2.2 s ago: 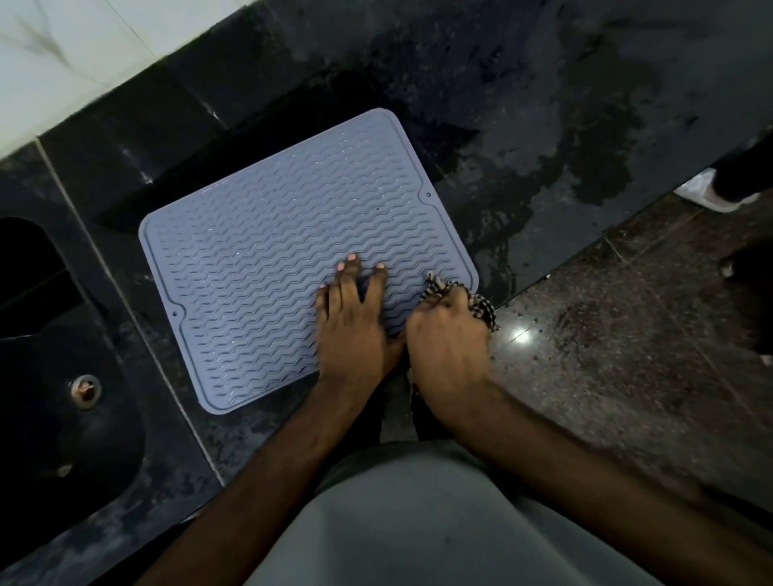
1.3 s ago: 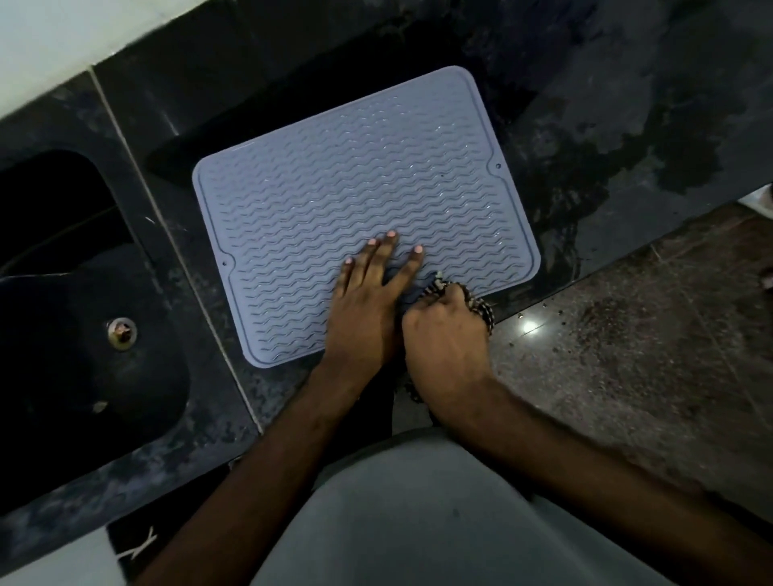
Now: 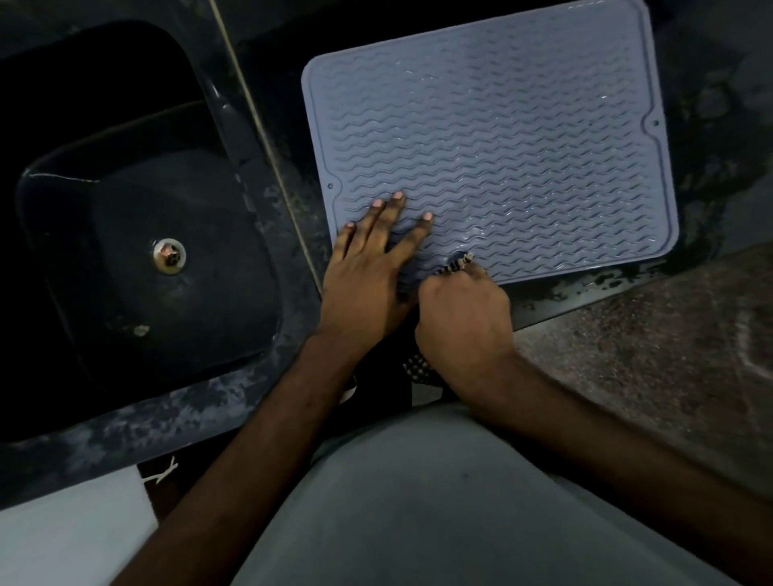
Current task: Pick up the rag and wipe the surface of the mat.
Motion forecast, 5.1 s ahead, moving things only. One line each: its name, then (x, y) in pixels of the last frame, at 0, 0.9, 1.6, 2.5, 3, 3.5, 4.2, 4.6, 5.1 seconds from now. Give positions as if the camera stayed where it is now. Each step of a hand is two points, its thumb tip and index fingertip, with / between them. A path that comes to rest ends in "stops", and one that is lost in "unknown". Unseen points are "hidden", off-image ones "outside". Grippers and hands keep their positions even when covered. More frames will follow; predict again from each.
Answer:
black-and-white checkered rag: (454, 267) (370, 287) (322, 194) (409, 192) (451, 184) (541, 170) (650, 154) (660, 154) (645, 102)
left hand: (432, 278)/(421, 214) (348, 304)/(325, 240) (322, 263)/(318, 225) (349, 250)/(348, 199) (394, 236)/(388, 192) (514, 213)/(450, 168) (552, 202)/(450, 167) (590, 192)/(563, 136) (597, 203)/(542, 110)
right hand: (431, 299)/(431, 291) (367, 321)/(367, 313) (325, 237)/(315, 189) (430, 234)/(394, 207) (460, 217)/(431, 209) (563, 198)/(533, 167) (667, 187)/(650, 147) (697, 168)/(674, 130) (649, 139)/(620, 116)

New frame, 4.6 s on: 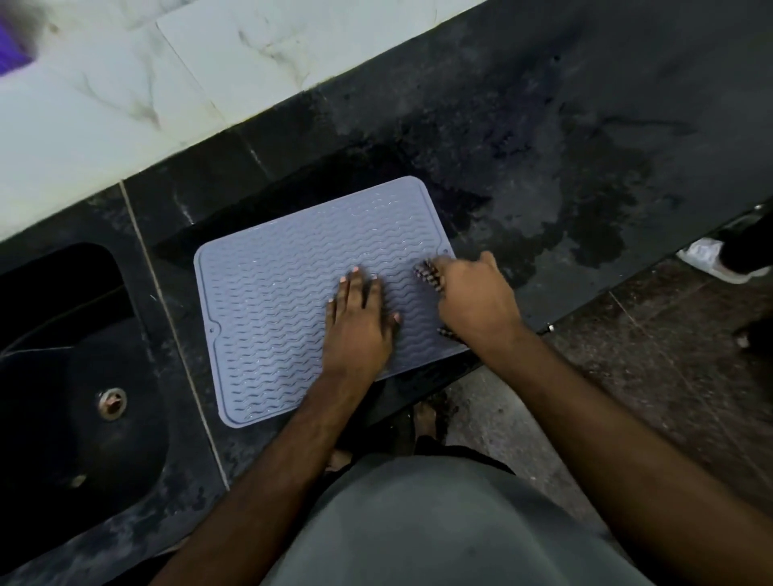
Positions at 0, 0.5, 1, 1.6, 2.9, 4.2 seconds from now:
black-and-white checkered rag: (430, 275) (418, 242) (349, 227) (363, 206) (469, 292) (428, 354)
left hand: (397, 307)/(373, 271) (411, 313)/(358, 255) (347, 275)/(307, 241) (334, 255)/(274, 246) (452, 311)/(404, 241) (405, 364)/(408, 299)
right hand: (454, 283)/(437, 258) (426, 265)/(410, 252) (368, 244)/(353, 217) (374, 233)/(358, 215) (465, 323)/(456, 306) (412, 389)/(424, 372)

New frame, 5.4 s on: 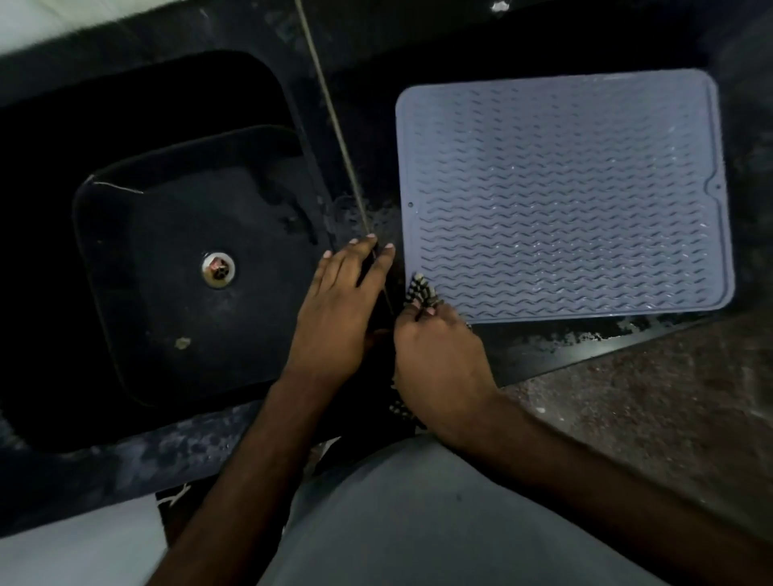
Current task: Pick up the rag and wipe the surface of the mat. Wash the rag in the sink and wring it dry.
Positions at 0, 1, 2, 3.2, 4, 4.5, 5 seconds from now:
black-and-white checkered rag: (422, 294) (386, 277) (386, 191) (374, 291) (292, 284) (330, 319) (272, 292)
left hand: (390, 318)/(384, 243) (343, 194)/(377, 216) (313, 152)/(344, 154) (299, 253)/(326, 252) (237, 255)/(248, 274) (374, 364)/(210, 225) (290, 317)/(283, 311)
right hand: (415, 342)/(416, 316) (404, 239)/(404, 210) (429, 186)/(423, 143) (369, 236)/(357, 198) (279, 357)/(275, 239) (296, 325)/(212, 247) (328, 277)/(227, 275)

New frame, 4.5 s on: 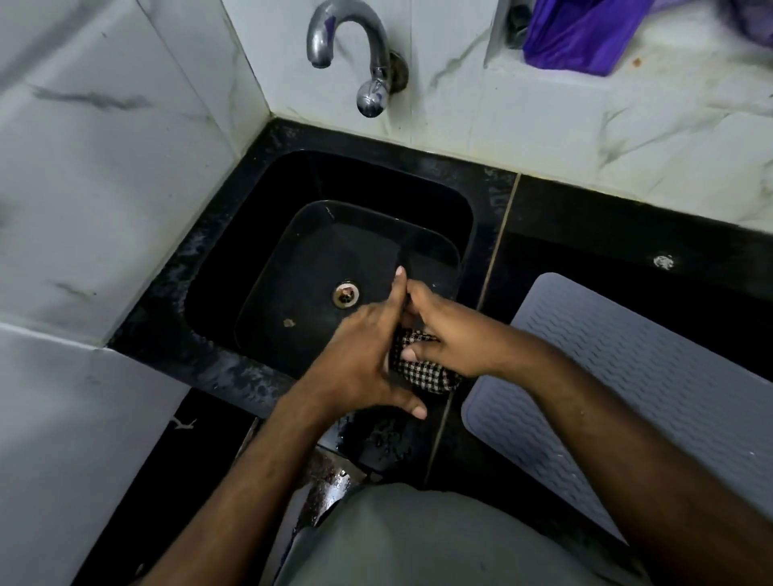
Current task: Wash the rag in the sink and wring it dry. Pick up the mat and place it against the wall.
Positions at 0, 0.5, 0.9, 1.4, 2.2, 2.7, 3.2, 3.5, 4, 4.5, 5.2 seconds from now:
black-and-white checkered rag: (423, 365) (396, 328) (397, 314) (406, 324) (394, 331) (386, 335) (412, 336) (438, 345) (443, 379) (444, 386) (441, 368)
left hand: (429, 412)/(402, 272) (395, 348)/(392, 343) (390, 317)/(377, 298) (396, 333)/(393, 313) (370, 300)/(377, 271) (401, 332)/(392, 338) (405, 310)/(406, 323) (430, 345)/(430, 347) (443, 388)/(430, 371) (450, 393)/(422, 365) (513, 370)/(509, 345)
right hand: (400, 354)/(391, 282) (439, 341)/(393, 300) (412, 304)/(406, 286) (388, 342)/(399, 331) (390, 331)/(386, 328) (394, 328)/(379, 306) (466, 323)/(442, 297) (448, 306)/(427, 319) (453, 345)/(465, 342) (451, 345)/(466, 336) (528, 361)/(524, 355)

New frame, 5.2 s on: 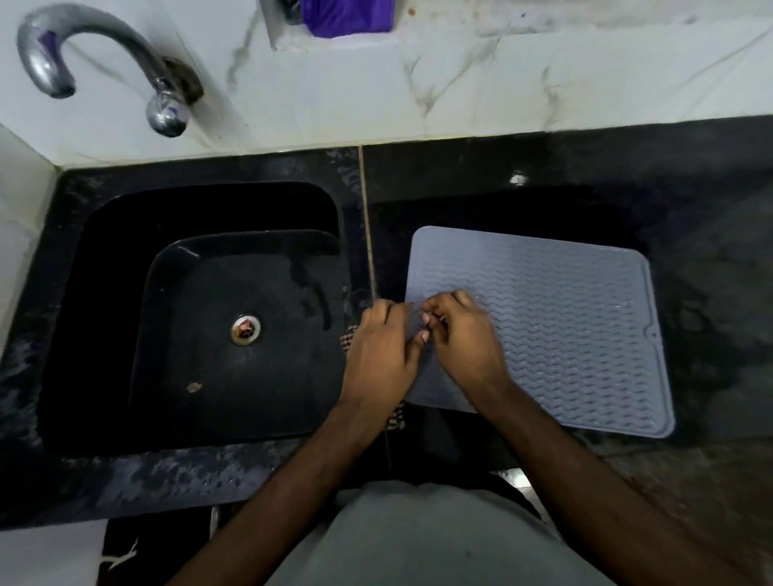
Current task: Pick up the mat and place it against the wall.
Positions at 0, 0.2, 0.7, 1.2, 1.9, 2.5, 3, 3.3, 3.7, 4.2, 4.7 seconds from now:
gray ridged silicone mat: (531, 324) (531, 324) (531, 324) (552, 324) (510, 247) (471, 195) (476, 201) (473, 204) (476, 202) (478, 200) (478, 207)
left hand: (421, 330)/(409, 309) (467, 310)/(449, 289) (480, 296)/(432, 261) (466, 258)/(449, 269) (406, 187)/(412, 204) (383, 154)/(369, 170) (384, 177)/(373, 175) (384, 182)/(358, 166) (417, 181)/(374, 174) (417, 186)/(375, 167) (418, 186)/(385, 161)
right hand: (431, 316)/(425, 313) (484, 303)/(478, 298) (611, 320)/(635, 298) (637, 291)/(642, 283) (609, 169)/(610, 180) (546, 147)/(551, 153) (563, 150)/(564, 161) (559, 157)/(559, 165) (536, 152)/(544, 149) (554, 134)/(559, 149) (555, 159)/(558, 152)

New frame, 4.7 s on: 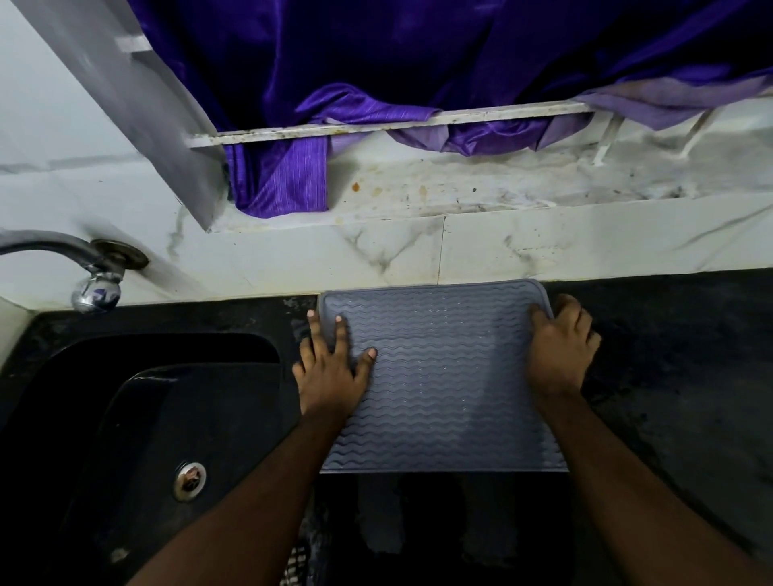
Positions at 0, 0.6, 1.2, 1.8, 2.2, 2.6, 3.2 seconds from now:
left hand: (372, 350)/(339, 317) (367, 354)/(340, 323) (382, 380)/(354, 346) (389, 386)/(358, 349) (390, 388)/(359, 351) (388, 390)/(358, 351) (385, 395)/(357, 354)
right hand: (533, 324)/(539, 312) (399, 384)/(408, 346) (404, 384)/(409, 348) (414, 391)/(420, 352) (418, 395)/(425, 355) (417, 397)/(425, 357) (411, 398)/(425, 358)

